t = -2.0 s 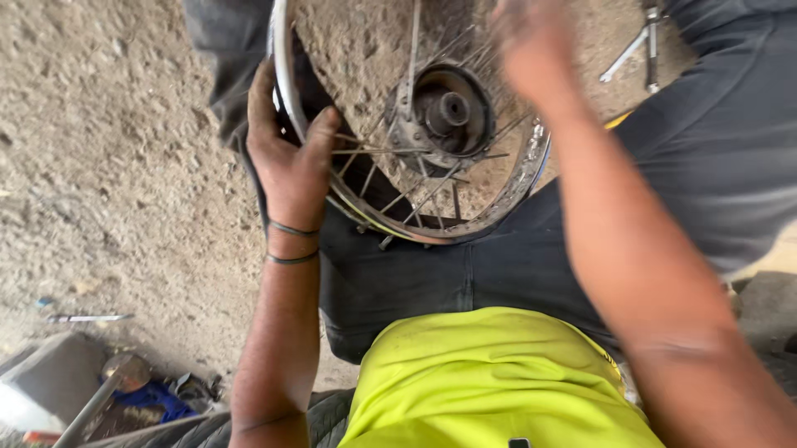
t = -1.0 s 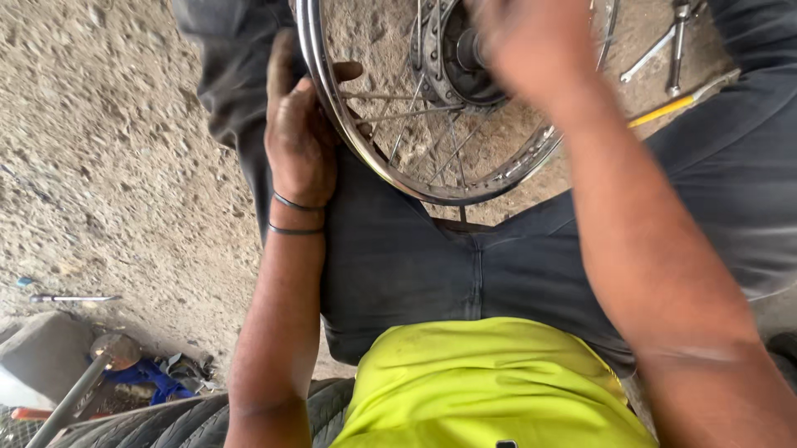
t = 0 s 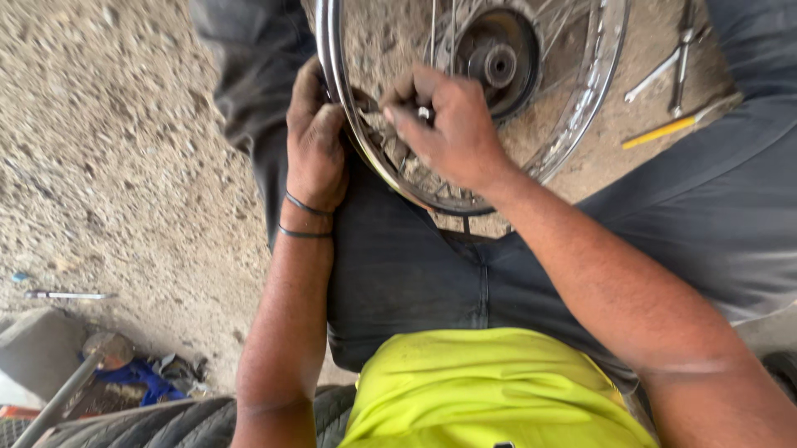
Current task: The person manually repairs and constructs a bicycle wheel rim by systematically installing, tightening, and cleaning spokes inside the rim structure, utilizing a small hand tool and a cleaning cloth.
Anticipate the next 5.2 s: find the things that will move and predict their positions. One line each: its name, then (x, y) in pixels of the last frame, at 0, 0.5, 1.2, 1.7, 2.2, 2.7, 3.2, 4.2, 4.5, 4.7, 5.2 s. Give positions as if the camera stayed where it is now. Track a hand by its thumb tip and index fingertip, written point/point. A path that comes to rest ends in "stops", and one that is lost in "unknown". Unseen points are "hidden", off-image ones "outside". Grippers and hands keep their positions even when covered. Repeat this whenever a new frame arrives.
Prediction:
spoked metal wheel rim with hub: (473, 62) (474, 61) (476, 57) (564, 116) (572, 130) (639, 114) (642, 110) (651, 105) stops
small silver wrench: (413, 112) (402, 137) hidden hidden hidden (776, 145) outside outside outside outside outside
left hand: (338, 110)/(336, 48) (342, 112)/(338, 50) (352, 104)/(350, 54) (500, 130)/(515, 106) (522, 184)/(550, 166) (621, 161)/(637, 152) (674, 162)/(731, 143) (683, 170)/(736, 156) (688, 171)/(742, 152) stops
right hand: (386, 110)/(390, 115) (389, 129)/(394, 130) (381, 62)/(387, 47) outside outside/(703, 31) (766, 102)/outside outside outside outside outside outside

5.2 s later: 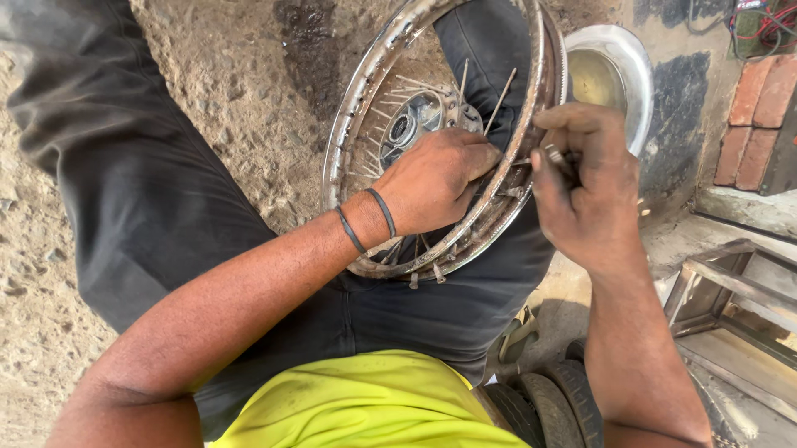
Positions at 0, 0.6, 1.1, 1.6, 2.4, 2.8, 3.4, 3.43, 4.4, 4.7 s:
spoked metal wheel rim with hub: (441, 129) (441, 129) (442, 130) (440, 130) (441, 130) (442, 136) (444, 136) (445, 136) (449, 140) (449, 145)
small silver wrench: (555, 157) (559, 176) (571, 180) (552, 178) (565, 178) (551, 189) (545, 194) (542, 193) (661, 132) (614, 119)
left hand: (471, 178)/(497, 160) (473, 181)/(496, 164) (475, 179)/(495, 162) (473, 179)/(499, 161) (470, 182)/(496, 166) (472, 183)/(492, 166) (468, 183)/(494, 167) (468, 184)/(493, 167) (462, 185)/(486, 171) (461, 180)/(475, 161)
right hand: (545, 147)/(555, 120) (542, 137)/(561, 121) (543, 135)/(561, 117) (541, 142)/(558, 132) (544, 135)/(567, 118) (537, 143)/(561, 127) (531, 144)/(550, 131) (530, 146)/(549, 134) (609, 134)/(619, 133) (615, 152)/(611, 156)

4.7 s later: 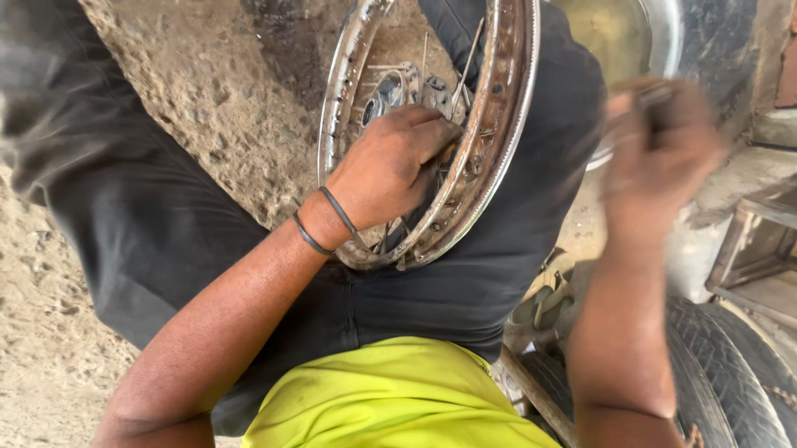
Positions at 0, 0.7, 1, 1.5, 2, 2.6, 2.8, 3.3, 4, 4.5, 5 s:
spoked metal wheel rim with hub: (426, 118) (354, 90) (307, 79) (302, 124) (310, 119) (262, 120) (296, 111) (298, 113) (316, 112) (294, 108) (325, 107)
small silver wrench: (609, 56) (413, 43) (402, 50) (390, 58) (399, 67) (346, 80) (341, 74) (351, 54) (364, 29) (318, 77) (267, 131)
left hand: (445, 154)/(457, 131) (373, 147)/(359, 155) (301, 42)/(300, 31) (276, 137)/(296, 142) (309, 94)/(305, 115) (225, 66)/(259, 93) (283, 55)/(293, 102) (293, 78)/(315, 101) (315, 100)/(289, 30) (236, 0)/(290, 22) (263, 137)/(256, 152)
right hand: (618, 96)/(618, 99) (379, 42)/(379, 56) outside/(372, 32) (387, 29)/(379, 47) (419, 41)/(399, 59) (349, 74)/(356, 70) (329, 76)/(325, 64) (362, 138)/(368, 134) (355, 46)/(332, 67) (288, 49)/(273, 67) (335, 69)/(321, 71)

